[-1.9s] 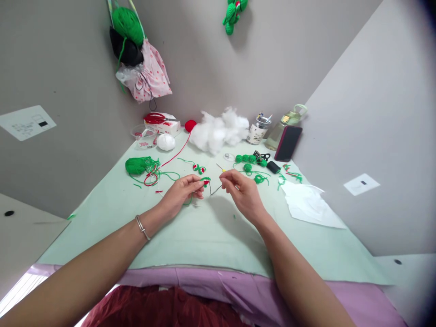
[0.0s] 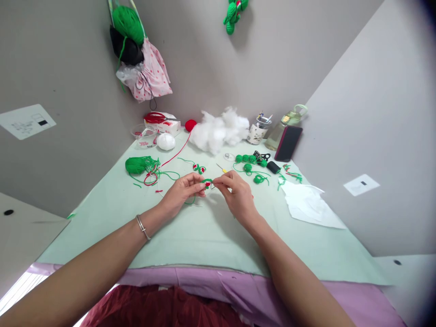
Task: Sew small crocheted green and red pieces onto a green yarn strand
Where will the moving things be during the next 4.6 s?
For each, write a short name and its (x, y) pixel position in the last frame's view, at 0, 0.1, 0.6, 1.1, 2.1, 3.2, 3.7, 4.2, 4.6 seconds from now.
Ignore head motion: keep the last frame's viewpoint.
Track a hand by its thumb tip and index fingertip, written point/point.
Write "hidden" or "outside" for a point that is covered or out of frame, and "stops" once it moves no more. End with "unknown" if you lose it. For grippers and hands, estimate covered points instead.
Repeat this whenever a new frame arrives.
metal sewing needle: (213, 183) (212, 182) hidden hidden hidden (212, 187) (210, 187) (280, 149) (214, 185)
length of black thread: (213, 187) (214, 187) (220, 186) (229, 186) (209, 197) (212, 199) (211, 202) (238, 177) (213, 192)
right hand: (218, 183)/(212, 186) (218, 183)/(213, 185) (210, 189)/(205, 190) (263, 163)/(261, 171) (215, 190)/(214, 196) (214, 184)/(216, 192) (213, 186)/(216, 188) (276, 155)/(274, 160) (218, 186)/(214, 188)

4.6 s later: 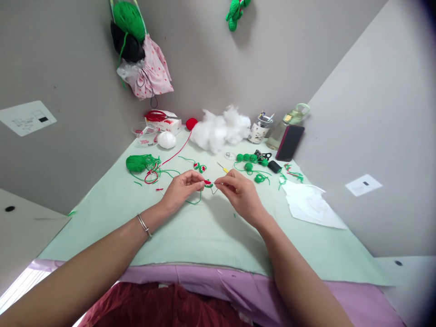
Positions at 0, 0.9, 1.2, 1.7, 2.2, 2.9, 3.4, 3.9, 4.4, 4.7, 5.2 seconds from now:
metal sewing needle: (215, 183) (214, 184) (213, 184) hidden hidden (226, 172) (212, 186) stops
right hand: (219, 185)/(215, 187) (219, 185)/(214, 187) (216, 185)/(213, 187) (213, 187)/(212, 188) (224, 177)/(223, 181) (232, 175)/(229, 175) (218, 189)/(214, 193) stops

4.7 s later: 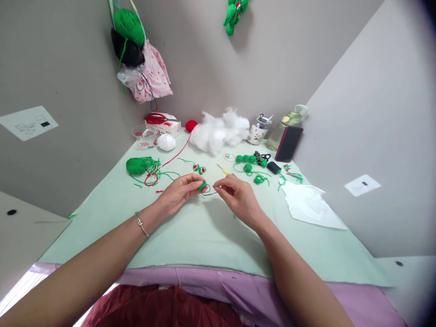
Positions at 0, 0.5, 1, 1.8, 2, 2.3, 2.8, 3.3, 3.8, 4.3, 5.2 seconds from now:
metal sewing needle: (213, 186) (213, 187) (211, 187) hidden hidden hidden hidden (253, 160) (213, 187) stops
length of black thread: (210, 193) (210, 195) (211, 196) hidden hidden hidden hidden (226, 179) (216, 194) stops
left hand: (204, 183)/(204, 183) (204, 183)/(203, 183) (207, 187)/(209, 184) (208, 189)/(207, 185) (208, 191)/(206, 186) (208, 188)/(207, 187) (210, 189)/(205, 190) (208, 188)/(203, 187) stops
right hand: (219, 188)/(214, 192) (219, 190)/(214, 193) (215, 187)/(213, 191) (212, 187)/(208, 189) (210, 188)/(207, 190) (209, 189)/(208, 188) (213, 186)/(212, 189) (256, 161)/(254, 165) (219, 188)/(214, 189) (219, 188)/(215, 191) (220, 189)/(215, 192)

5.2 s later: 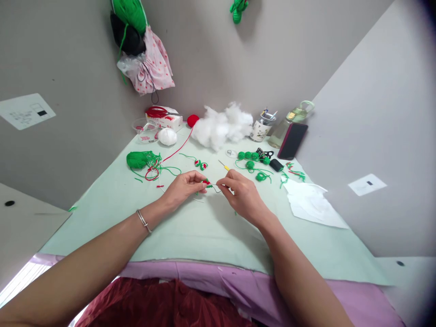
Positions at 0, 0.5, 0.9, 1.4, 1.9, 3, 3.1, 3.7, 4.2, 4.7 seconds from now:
length of black thread: (217, 192) (219, 193) (220, 195) (219, 197) (220, 196) hidden hidden (230, 185) (213, 189) (213, 189)
right hand: (222, 185)/(217, 188) (223, 185)/(218, 188) (221, 186)/(215, 189) (219, 187)/(215, 189) (223, 185)/(215, 186) (212, 190)/(210, 189) (215, 190)/(211, 190) (257, 167)/(254, 174) (220, 184)/(216, 188) (221, 184)/(217, 189)

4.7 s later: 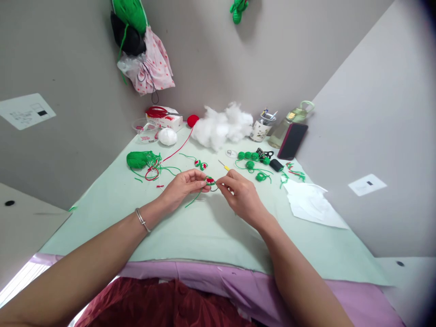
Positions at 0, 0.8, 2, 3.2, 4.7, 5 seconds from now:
small green, white and red crocheted piece: (210, 182) (211, 182) (203, 180) (204, 174) (201, 174) (184, 159)
orange-handled thread snips: (243, 184) (243, 184) (243, 184) (220, 176) hidden (247, 183)
length of black thread: (213, 189) (215, 185) (226, 179) (215, 195) (215, 195) (201, 186)
left hand: (207, 182)/(205, 179) (208, 182)/(207, 181) (204, 180)/(199, 179) (203, 177)/(200, 177) (200, 175)/(196, 175) (185, 161)/(181, 161)
right hand: (221, 184)/(216, 189) (221, 181)/(217, 182) (257, 165)/(256, 168) (219, 180)/(216, 177) (227, 180)/(226, 184) (221, 189)/(216, 192)

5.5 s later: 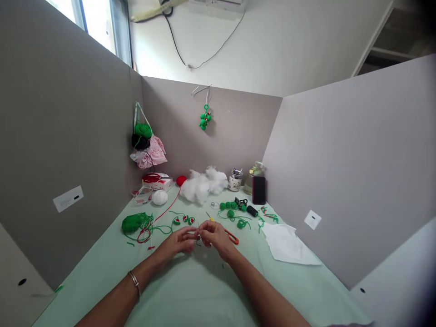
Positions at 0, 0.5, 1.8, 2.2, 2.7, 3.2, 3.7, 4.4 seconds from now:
metal sewing needle: (199, 232) (189, 235) hidden hidden hidden hidden hidden hidden
length of black thread: (199, 241) (207, 223) (191, 246) (207, 238) hidden hidden hidden hidden
black thread spool: (252, 211) (252, 211) (252, 211) (252, 211) (252, 211) (235, 216) (209, 223) (210, 226)
left hand: (194, 240)/(197, 231) (189, 231)/(189, 237) (143, 191)/(142, 191) (184, 208)/(182, 210) (180, 213)/(180, 210) (188, 219)/(189, 217) (196, 223)/(195, 225) (198, 225)/(201, 228)
right hand: (201, 232)/(199, 234) (227, 211)/(229, 213) (198, 248)/(196, 251) (208, 231)/(204, 234) unknown

